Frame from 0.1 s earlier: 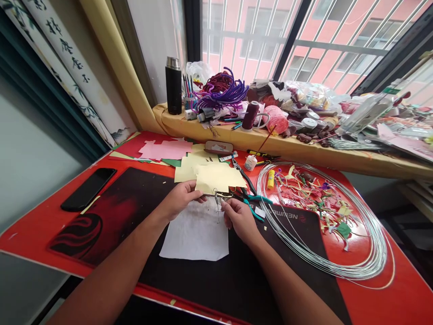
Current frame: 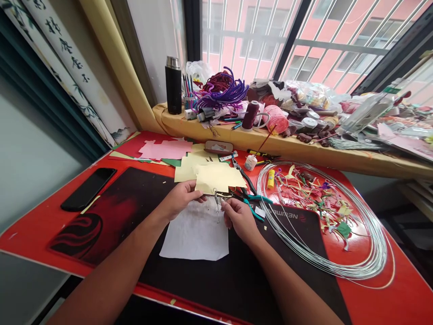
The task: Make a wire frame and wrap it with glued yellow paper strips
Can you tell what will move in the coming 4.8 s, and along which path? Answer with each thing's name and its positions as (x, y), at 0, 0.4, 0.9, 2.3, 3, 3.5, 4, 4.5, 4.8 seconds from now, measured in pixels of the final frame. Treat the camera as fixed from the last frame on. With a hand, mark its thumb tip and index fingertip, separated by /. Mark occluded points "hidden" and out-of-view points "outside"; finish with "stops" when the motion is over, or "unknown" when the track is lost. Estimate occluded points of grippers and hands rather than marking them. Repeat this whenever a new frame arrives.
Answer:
yellow paper sheet: (218, 178) (218, 177) (217, 178) (217, 179) (210, 177) (193, 165) (189, 164) stops
small bent wire frame: (217, 197) (217, 197) (217, 197) (216, 198) (210, 199) (198, 178) (194, 170) (194, 170) (191, 168)
metal scissors: (236, 192) (236, 192) (236, 192) (236, 192) (236, 192) (236, 192) (216, 173) (214, 171) (219, 181)
left hand: (207, 192)/(208, 192) (208, 194)/(208, 192) (207, 194)/(208, 192) (206, 194)/(206, 193) (202, 192)/(201, 191) (185, 177)/(186, 173) (182, 174)/(181, 171) stops
right hand: (221, 201)/(226, 212) (221, 201)/(225, 212) (221, 201)/(225, 211) (220, 202)/(224, 212) (224, 203)/(223, 211) (244, 189)/(242, 192) (218, 189)/(221, 183) (221, 186)/(218, 180) (223, 184)/(221, 180)

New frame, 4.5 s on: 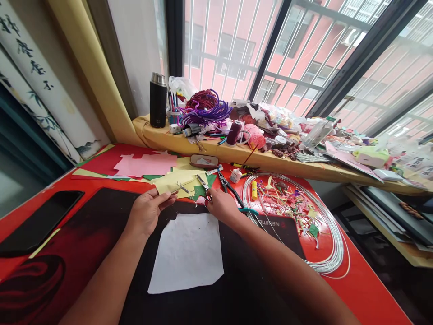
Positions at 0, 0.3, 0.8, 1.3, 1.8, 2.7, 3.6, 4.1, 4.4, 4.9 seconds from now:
small bent wire frame: (184, 189) (181, 187) (181, 188) (185, 191) (185, 191) (187, 196) (190, 196) stops
metal scissors: (205, 188) (212, 199) (213, 220) (208, 252) (203, 243) (203, 242) (205, 238) (206, 237) stops
left hand: (172, 192)/(172, 190) (172, 192)/(172, 188) (174, 192)/(174, 188) (178, 194)/(176, 190) (177, 194)/(177, 189) (179, 194)/(177, 192) (181, 196)/(180, 195) (183, 197)/(180, 196) stops
right hand: (211, 202)/(207, 196) (213, 200)/(211, 196) (211, 223)/(211, 214) (211, 266)/(207, 248) (204, 256)/(201, 239) (204, 254)/(203, 238) (207, 251)/(205, 235) (207, 250)/(205, 234) stops

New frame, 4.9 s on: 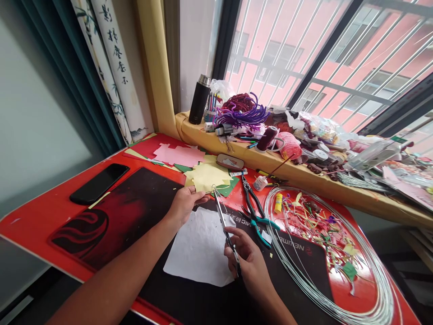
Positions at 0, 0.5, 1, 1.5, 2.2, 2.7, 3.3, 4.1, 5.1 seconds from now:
small bent wire frame: (215, 193) (213, 192) (215, 195) (219, 194) (217, 203) stops
metal scissors: (227, 234) (223, 238) (223, 238) (222, 238) (221, 239) (220, 238) (218, 236) stops
right hand: (224, 245)/(223, 231) (222, 253)/(220, 235) (220, 254)/(219, 236) (218, 256)/(217, 237) (218, 256)/(216, 239) (215, 259)/(215, 239) (214, 257)/(214, 237) (213, 253)/(214, 235) (212, 253)/(213, 235)

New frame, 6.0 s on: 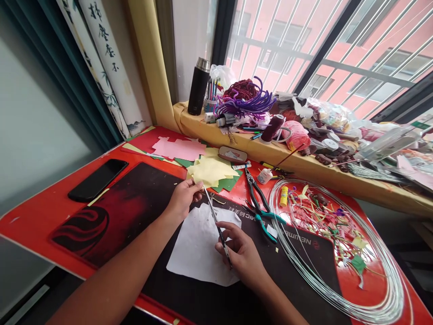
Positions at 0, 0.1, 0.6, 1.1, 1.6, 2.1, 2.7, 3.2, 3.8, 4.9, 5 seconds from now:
yellow paper sheet: (211, 172) (211, 171) (212, 171) (212, 171) (209, 170) (214, 185) (226, 205) (217, 190) (212, 180) (215, 180) (218, 180)
metal scissors: (219, 228) (219, 228) (220, 228) (219, 229) (232, 221) (250, 212) (251, 223) (252, 209) (220, 229) (217, 232) (217, 232)
left hand: (207, 182)/(201, 187) (207, 183)/(201, 187) (208, 183)/(202, 187) (208, 184)/(202, 187) (203, 177)/(198, 180) (187, 176)/(199, 169) (209, 196)/(210, 198) (192, 170)/(190, 173) (190, 167)/(191, 170) (194, 172)/(197, 175) (194, 173)/(198, 176)
right hand: (212, 245)/(214, 226) (213, 245)/(214, 227) (214, 245)/(215, 227) (214, 243)/(215, 227) (231, 233)/(227, 218) (249, 211)/(244, 202) (245, 215)/(244, 207) (246, 215)/(246, 211) (218, 246)/(216, 225) (222, 255)/(214, 227) (221, 257)/(213, 229)

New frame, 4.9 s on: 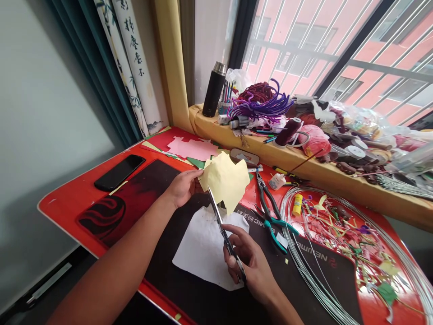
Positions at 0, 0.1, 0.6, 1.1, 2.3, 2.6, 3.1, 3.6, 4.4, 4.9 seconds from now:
yellow paper sheet: (225, 181) (228, 181) (229, 192) (231, 192) (232, 194) (233, 194) (234, 194) (235, 194) (238, 198) (233, 194)
left hand: (204, 171)/(207, 175) (205, 172)/(208, 175) (208, 175)/(212, 179) (210, 177)/(213, 181) (209, 177)/(214, 182) (211, 178)/(214, 184) (210, 178)/(213, 183) (212, 180)/(214, 185) (213, 181)/(214, 186) (210, 175)/(210, 181)

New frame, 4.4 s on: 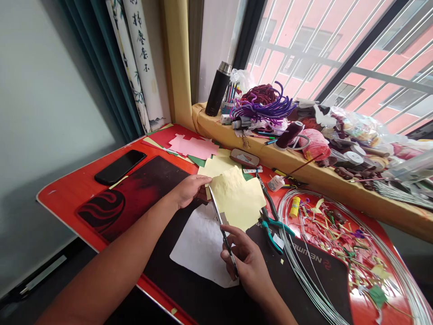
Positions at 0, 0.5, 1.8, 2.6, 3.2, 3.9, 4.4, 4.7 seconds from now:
yellow paper sheet: (237, 198) (232, 194) (229, 195) (209, 164) (201, 169) stops
metal scissors: (223, 231) (227, 229) (236, 224) (237, 208) (225, 172) (220, 173) stops
left hand: (214, 179)/(215, 185) (210, 174)/(210, 180) (205, 177)/(201, 185) (193, 164)/(188, 169) (188, 205)/(188, 203) (187, 211)/(188, 212) (187, 215)/(192, 209) (186, 214)/(189, 214)
right hand: (220, 249)/(219, 230) (226, 246)/(223, 227) (231, 227)/(231, 217) (232, 212)/(233, 201) (230, 186)/(226, 175) (221, 180)/(218, 181) (191, 251)/(190, 244) (204, 244)/(202, 239)

